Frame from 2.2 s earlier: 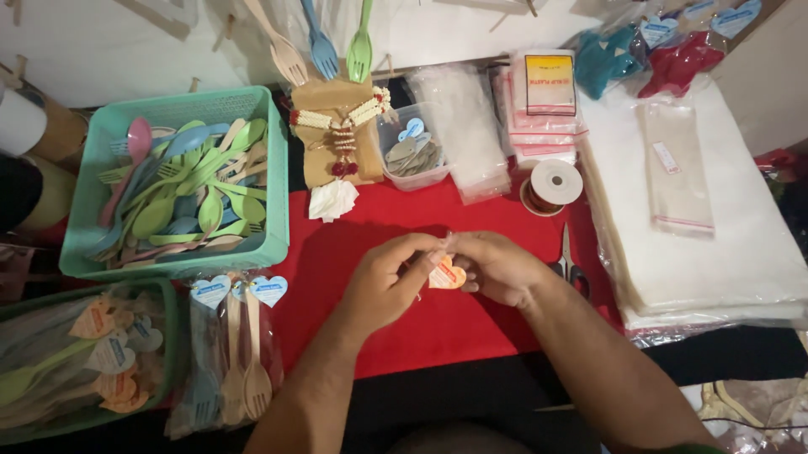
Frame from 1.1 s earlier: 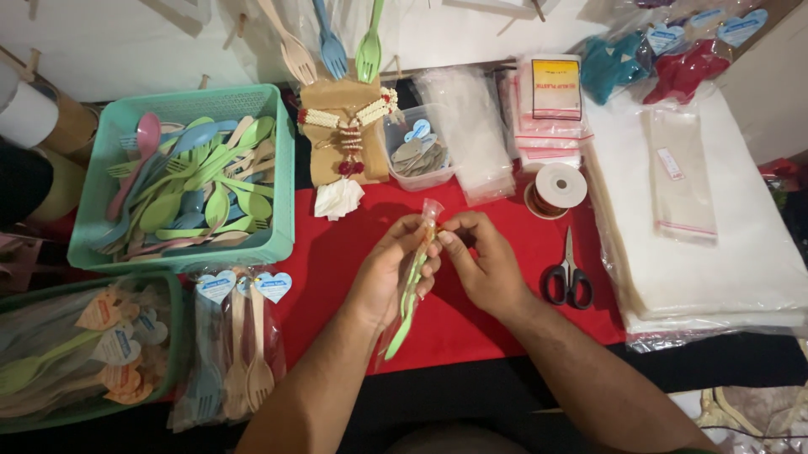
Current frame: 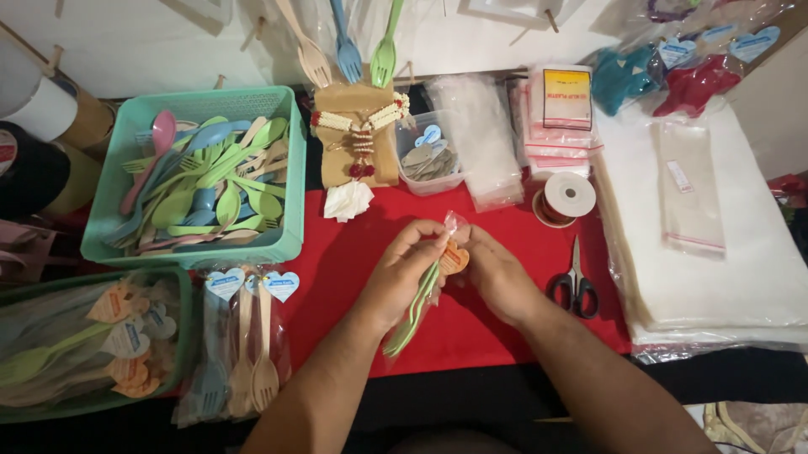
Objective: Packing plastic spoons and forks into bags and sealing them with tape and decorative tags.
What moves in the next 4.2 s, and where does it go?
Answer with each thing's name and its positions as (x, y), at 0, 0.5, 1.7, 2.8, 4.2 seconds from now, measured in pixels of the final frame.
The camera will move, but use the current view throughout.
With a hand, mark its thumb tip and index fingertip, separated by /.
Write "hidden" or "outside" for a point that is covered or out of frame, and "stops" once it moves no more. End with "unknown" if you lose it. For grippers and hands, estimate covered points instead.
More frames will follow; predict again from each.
bagged green cutlery set with orange heart tag: (422, 293) (421, 293) (416, 301) (451, 300) (443, 305)
right hand: (463, 239)/(444, 241) (460, 239)/(443, 245) (456, 231)/(442, 252) (469, 232)/(461, 227) (472, 240)/(468, 240)

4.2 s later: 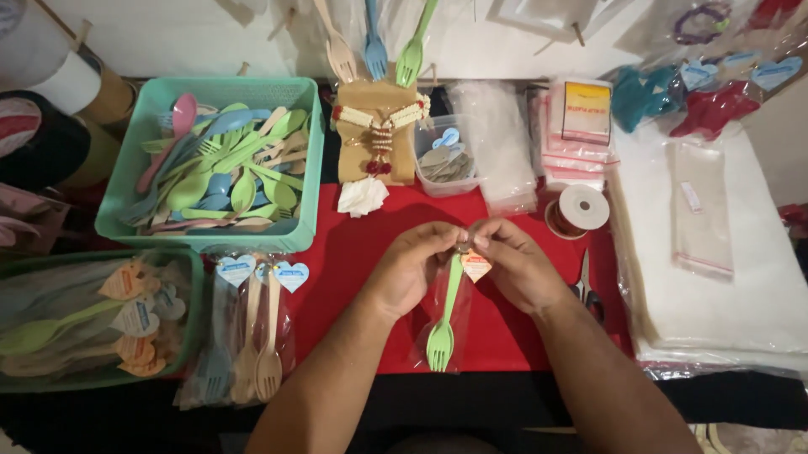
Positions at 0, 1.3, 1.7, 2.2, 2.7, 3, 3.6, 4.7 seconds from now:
bagged green cutlery set with orange heart tag: (448, 303) (260, 314) (268, 323) (274, 319) (252, 339) stops
green plastic spoon: (245, 182) (245, 182) (245, 182) (245, 182) hidden hidden hidden (199, 203)
left hand: (445, 234)/(458, 237) (263, 310)/(239, 290) (255, 314)/(238, 296) (273, 305)/(254, 290) (233, 223)/(225, 218) (251, 195)/(220, 194) (252, 201)/(224, 202) (214, 216)/(180, 214)
right hand: (483, 240)/(479, 240) (477, 223)/(461, 222) (475, 228)/(462, 229) (469, 235)/(460, 236) (460, 241)/(456, 239) (459, 244)/(455, 242) stops

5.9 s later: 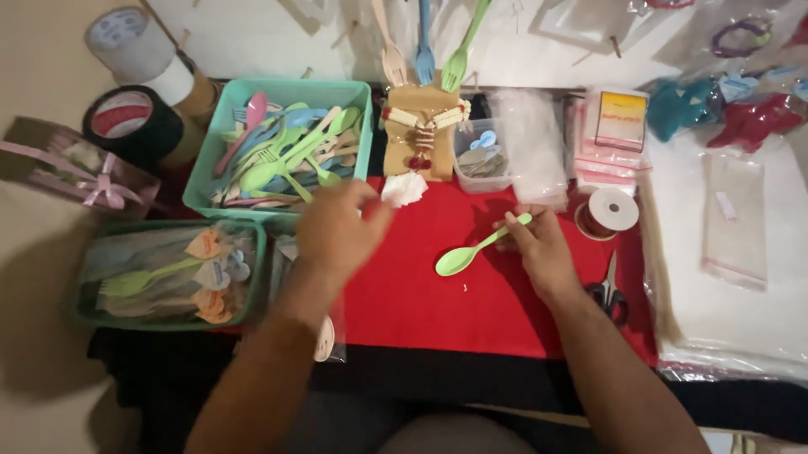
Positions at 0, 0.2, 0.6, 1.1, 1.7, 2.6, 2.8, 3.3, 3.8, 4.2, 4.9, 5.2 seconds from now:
green plastic spoon: (481, 246) (471, 243) (469, 245) (479, 240) (512, 256) (529, 274) (525, 269) (533, 269) stops
green plastic fork: hidden hidden hidden (407, 175) (519, 232) (485, 213) (481, 208) (490, 199) (495, 239) (475, 245) stops
white tissue: (404, 189) (404, 189) (404, 189) (404, 189) (404, 189) (404, 189) (404, 189) (412, 186) (438, 186) (485, 212) (493, 218) (495, 214)
left hand: (397, 201)/(373, 206) (321, 179)/(291, 190) (306, 188)/(282, 192) (382, 188)/(369, 185) (497, 219)/(492, 220) (463, 206)/(458, 205) (459, 203)/(456, 200) (417, 200)/(403, 175) (433, 195)/(428, 184) (477, 220)/(482, 210) (500, 246)/(494, 214) (484, 227)/(487, 213)
right hand: (510, 218)/(515, 214) (502, 222)/(511, 219) (499, 227)/(507, 222) (513, 222)/(524, 210) (525, 216)/(523, 200) (507, 230)/(511, 227) (515, 225)/(521, 220) (536, 216)/(550, 204) (518, 221)/(527, 210) (492, 242)/(504, 212) (512, 229)/(506, 222) (525, 218)/(512, 221)

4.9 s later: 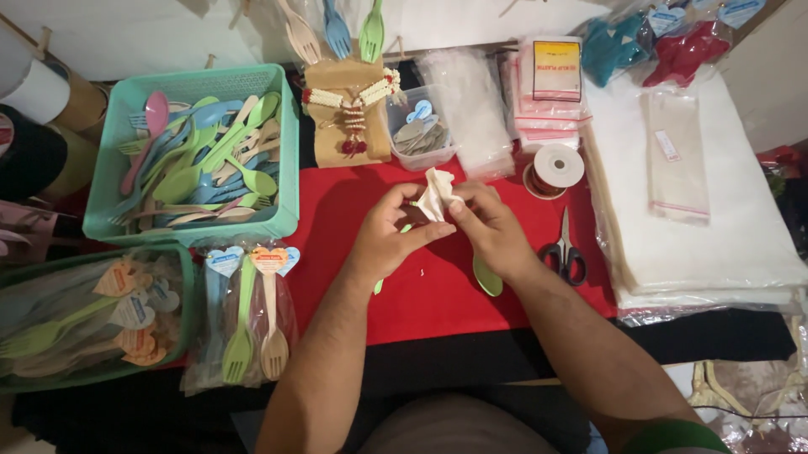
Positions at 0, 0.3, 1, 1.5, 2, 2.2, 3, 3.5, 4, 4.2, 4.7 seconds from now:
white tissue: (436, 195) (437, 191) (442, 195) (453, 210) (445, 200) (437, 206) (449, 199) (445, 201) (426, 193) (442, 200) (427, 216)
left hand: (444, 228)/(434, 194) (425, 209)/(426, 193) (409, 193)/(415, 176) (423, 216)/(427, 203) (406, 190)/(407, 185) (397, 183)/(394, 173) (466, 234)/(441, 205) (423, 202)/(424, 201) (378, 182)/(397, 180) (418, 201)/(427, 198) (415, 200)/(407, 196)
right hand: (455, 207)/(449, 199) (466, 194)/(454, 198) (468, 197)/(461, 188) (482, 197)/(458, 181) (484, 183)/(454, 175) (460, 201)/(448, 189) (474, 192)/(464, 193) (476, 191)/(466, 196) (473, 200)/(462, 203) (474, 195)/(458, 200) (446, 228)/(447, 219)

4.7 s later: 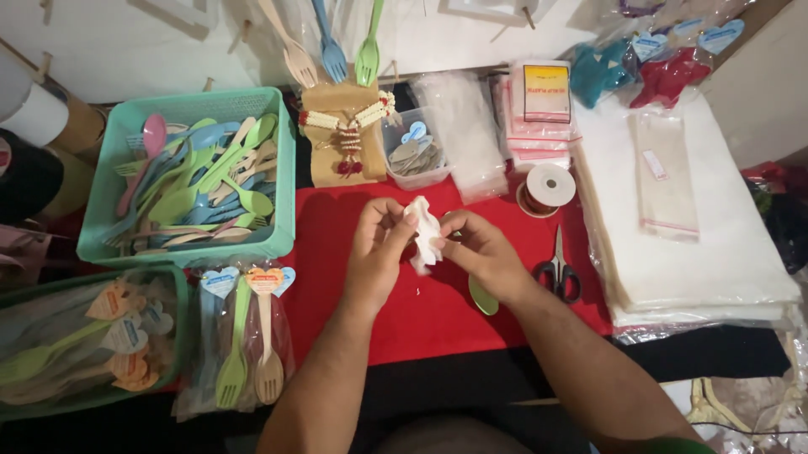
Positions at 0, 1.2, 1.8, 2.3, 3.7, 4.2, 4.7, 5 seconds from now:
green plastic fork: (387, 273) (387, 273) (387, 273) (387, 273) (387, 273) (387, 273) (396, 261) (400, 256)
white tissue: (423, 233) (415, 239) (460, 235) (451, 234) (443, 230) (449, 232) (443, 229) (459, 212)
left hand: (410, 219)/(402, 215) (362, 219)/(364, 202) (448, 242)/(427, 214) (426, 221)/(427, 215) (417, 228)/(412, 201) (412, 229)/(427, 229) (425, 229)/(426, 209) (411, 256)/(386, 259)
right hand: (440, 245)/(442, 236) (459, 220)/(441, 217) (487, 206)/(451, 200) (465, 223)/(465, 214) (454, 233)/(443, 212) (471, 232)/(462, 231) (457, 225)/(446, 216) (465, 217)/(464, 209)

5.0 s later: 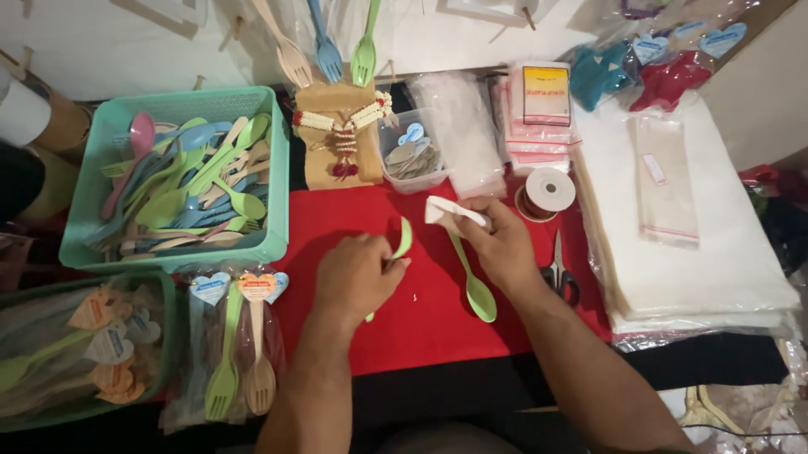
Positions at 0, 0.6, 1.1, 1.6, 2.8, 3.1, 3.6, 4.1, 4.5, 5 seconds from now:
green plastic spoon: (470, 275) (470, 275) (470, 275) (470, 275) (470, 275) (470, 275) (460, 205) (475, 203) (494, 211) (486, 230)
green plastic fork: (394, 261) (432, 234) (436, 231) (447, 234) (392, 223) (382, 227) stops
white tissue: (454, 214) (447, 231) (446, 234) (434, 239) (493, 192) (493, 190) (554, 174) (465, 204) (484, 202) (501, 201)
left hand: (406, 259)/(381, 263) (436, 231)/(426, 234) (433, 228)/(427, 226) (433, 241)/(418, 220) (397, 221)/(389, 216) (447, 248)/(459, 229) (433, 230)/(424, 214) (454, 239)/(449, 232) (471, 246)/(465, 239) (476, 255)/(466, 248)
right hand: (461, 220)/(460, 211) (478, 215)/(452, 214) (475, 230)/(443, 219) (451, 230)/(435, 223) (508, 189)/(492, 180) (512, 186)/(491, 177) (574, 168)/(556, 153) (482, 199)/(466, 188) (492, 200)/(477, 198) (507, 195)/(491, 198)

